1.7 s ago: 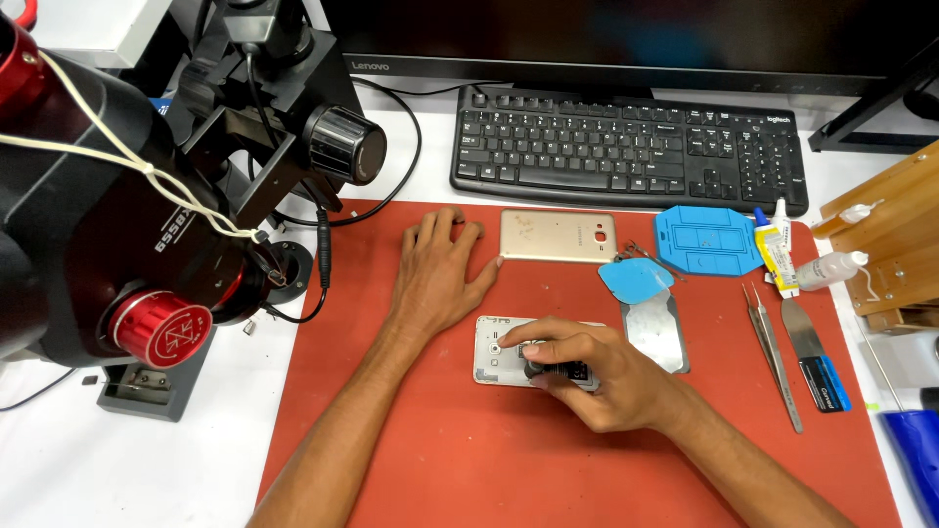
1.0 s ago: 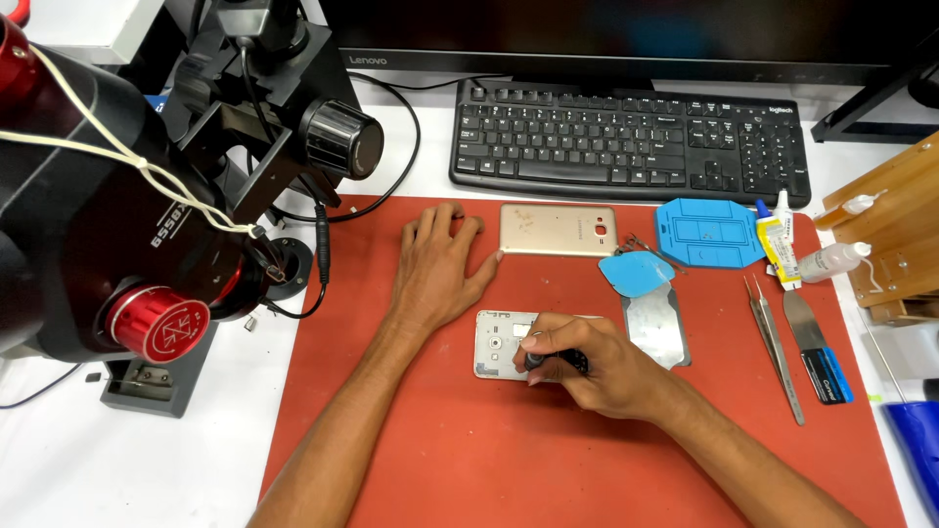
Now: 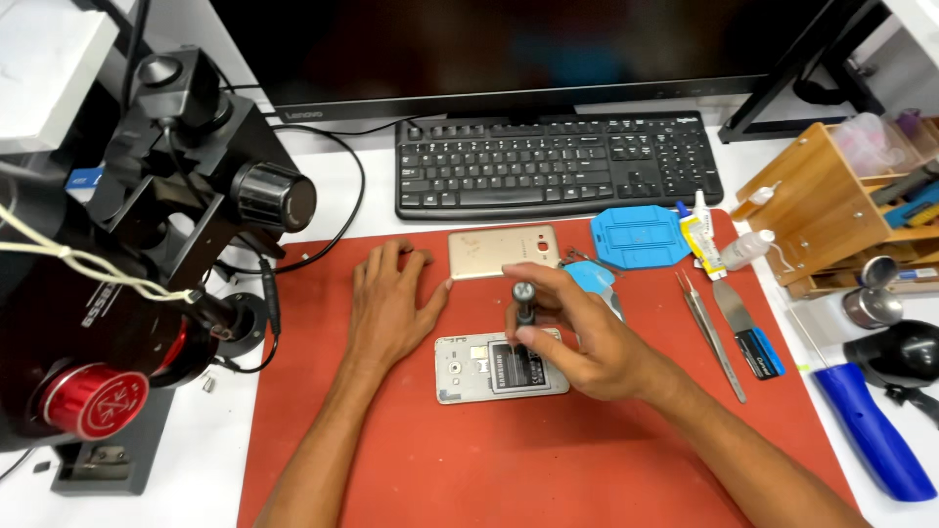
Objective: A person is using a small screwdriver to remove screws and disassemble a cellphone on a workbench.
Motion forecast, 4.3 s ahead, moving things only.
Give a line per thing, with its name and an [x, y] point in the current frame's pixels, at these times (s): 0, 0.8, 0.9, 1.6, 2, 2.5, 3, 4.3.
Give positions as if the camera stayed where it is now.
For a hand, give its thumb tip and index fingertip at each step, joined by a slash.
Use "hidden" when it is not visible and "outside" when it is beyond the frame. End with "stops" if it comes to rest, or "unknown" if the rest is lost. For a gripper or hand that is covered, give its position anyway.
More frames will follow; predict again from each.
small black precision screwdriver: [524, 308] [670, 222] [672, 222] [676, 235] [671, 244] [655, 252] [596, 268] [567, 264]
left hand: [442, 288]/[427, 267] [442, 291]/[427, 269] [443, 290]/[429, 269] [442, 293]/[428, 269] [444, 291]/[427, 269] [444, 292]/[427, 268] [467, 292]/[463, 279] [489, 298]/[499, 297]
right hand: [522, 334]/[507, 276] [651, 236]/[655, 231] [650, 235]/[653, 228] [654, 250]/[655, 240] [651, 251]/[652, 239] [662, 254]/[651, 240] [561, 264]/[555, 259] [569, 260]/[615, 222]

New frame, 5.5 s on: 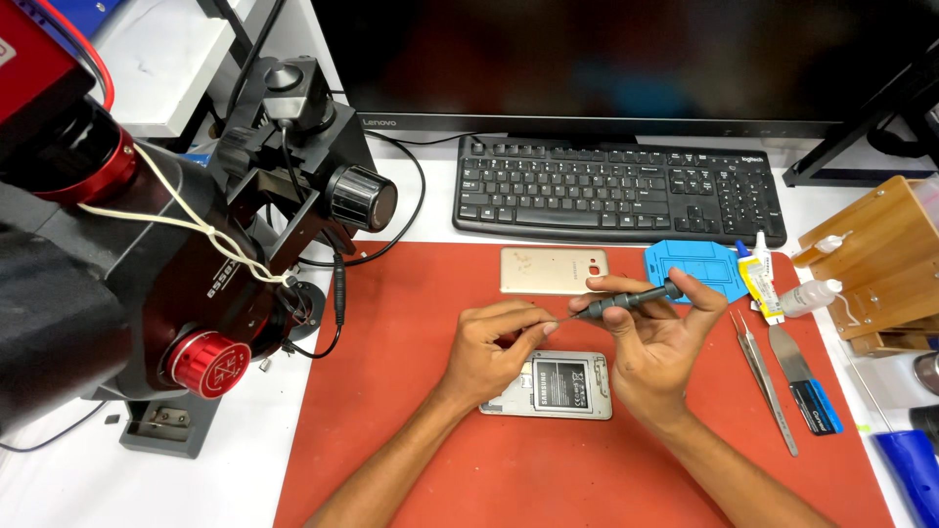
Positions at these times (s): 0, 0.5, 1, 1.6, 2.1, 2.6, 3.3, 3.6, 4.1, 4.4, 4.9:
small black precision screwdriver: [622, 301] [618, 303] [587, 317] [537, 339] [522, 323] [507, 312] [480, 336] [494, 329] stops
left hand: [551, 322]/[558, 328] [551, 324]/[557, 328] [507, 300]/[509, 295] [498, 293]/[501, 290] [498, 289]/[500, 289] [487, 280]/[491, 279] [480, 292]/[481, 271] stops
right hand: [615, 305]/[677, 266] [603, 313]/[668, 272] [578, 326]/[626, 274] [526, 354]/[552, 305] [504, 337]/[534, 293] [493, 324]/[518, 277] [481, 346]/[472, 314] [484, 340]/[492, 303] stops

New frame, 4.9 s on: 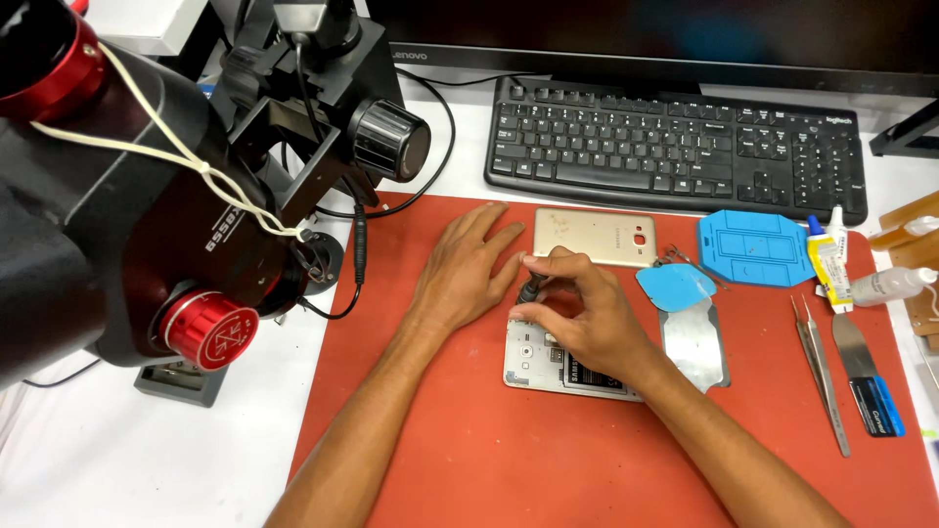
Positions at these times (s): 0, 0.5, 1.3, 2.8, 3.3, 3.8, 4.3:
small black precision screwdriver: [531, 289] [532, 288] [526, 295] [523, 306] [522, 306] [529, 293] [807, 162]
right hand: [524, 309]/[529, 263] [531, 308]/[538, 264] [510, 318]/[520, 273] [517, 319]/[515, 298] [513, 317]/[514, 292] [522, 312]/[520, 275] [788, 189]/[770, 153]

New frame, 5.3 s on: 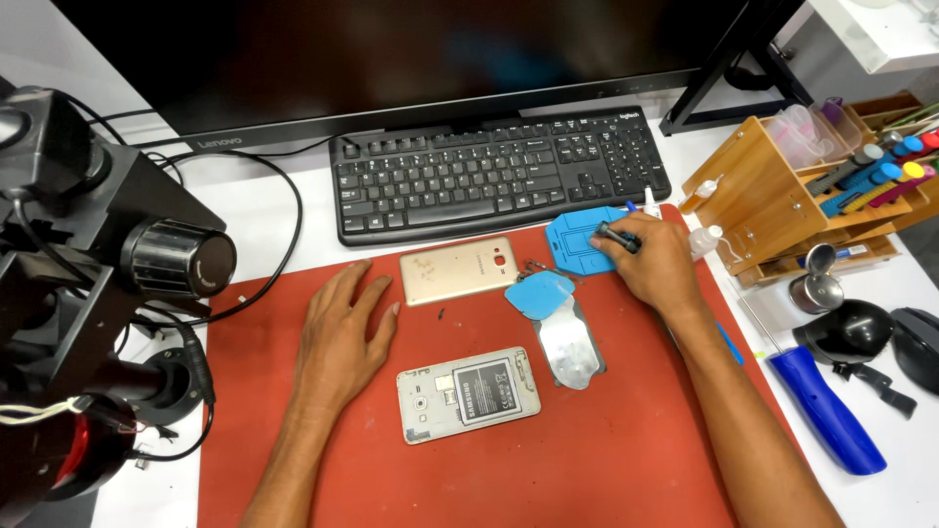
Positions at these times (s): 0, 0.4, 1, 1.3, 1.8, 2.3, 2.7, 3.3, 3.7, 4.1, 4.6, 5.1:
small black precision screwdriver: [618, 238] [611, 231] [583, 245] [475, 286] [461, 301] [476, 287] [482, 274] [535, 230] [555, 262] [596, 292] [524, 294] [500, 300]
left hand: [392, 309]/[386, 282] [392, 309]/[387, 283] [395, 308]/[394, 282] [419, 313]/[414, 292] [416, 322]/[420, 331] [425, 329]/[432, 334] [427, 323]/[429, 325] [483, 374]/[484, 367] [547, 412]/[543, 415] [535, 395]/[541, 414] [469, 349]/[471, 359] [451, 346]/[459, 356]
right hand: [598, 243]/[598, 235] [600, 238]/[607, 241] [567, 246]/[574, 258] [449, 289]/[451, 304] [436, 317]/[440, 322] [431, 320]/[447, 289] [471, 263]/[457, 243] [521, 219]/[518, 204] [544, 261]/[541, 250] [590, 281]/[587, 270] [516, 305]/[553, 255] [494, 305]/[531, 262]

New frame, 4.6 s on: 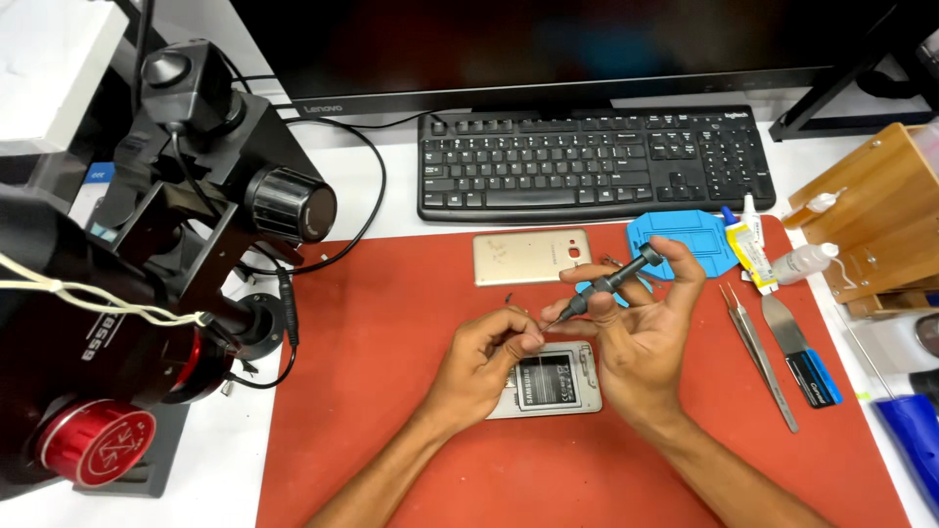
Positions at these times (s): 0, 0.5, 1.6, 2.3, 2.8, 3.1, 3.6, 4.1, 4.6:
small black precision screwdriver: [605, 285] [580, 286] [561, 304] [550, 303] [484, 371] [482, 373] [455, 399] [459, 405] [475, 391]
left hand: [536, 334]/[537, 345] [519, 328]/[524, 339] [508, 322]/[511, 331] [471, 292]/[478, 285] [481, 308]/[473, 268] stops
right hand: [594, 296]/[643, 247] [574, 291]/[619, 251] [537, 316]/[602, 289] [531, 317]/[590, 261] [480, 397]/[493, 344] [478, 398]/[491, 347] [471, 409]/[450, 395] [487, 397]/[465, 395] [464, 413]/[483, 378]

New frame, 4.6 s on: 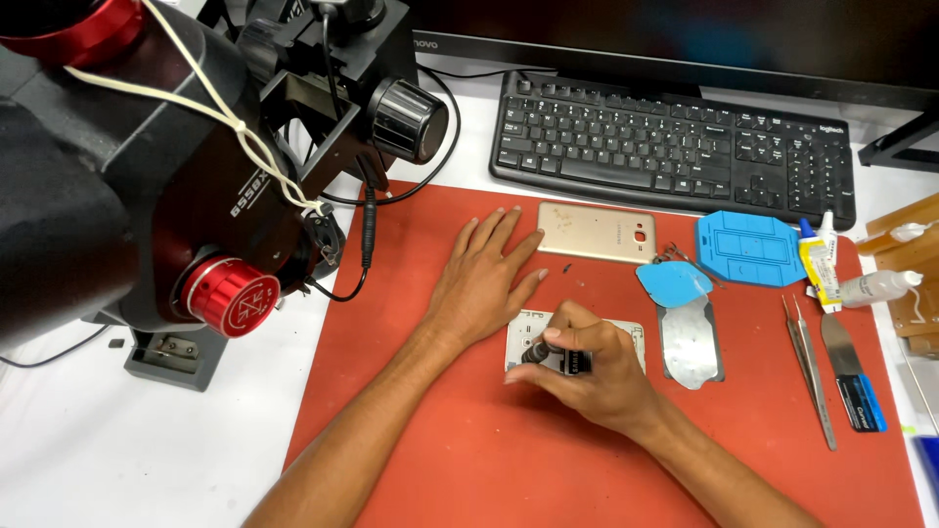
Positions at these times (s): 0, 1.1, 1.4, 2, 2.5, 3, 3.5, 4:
small black precision screwdriver: [537, 351] [535, 354] [528, 356] [525, 364] [528, 362] [530, 359] [527, 353] [637, 270]
right hand: [521, 370]/[549, 338] [519, 376]/[543, 340] [535, 368]/[540, 347] [545, 364]/[532, 359] [535, 368]/[531, 351] [523, 371]/[533, 349] [522, 368]/[529, 339] [622, 301]/[656, 221]

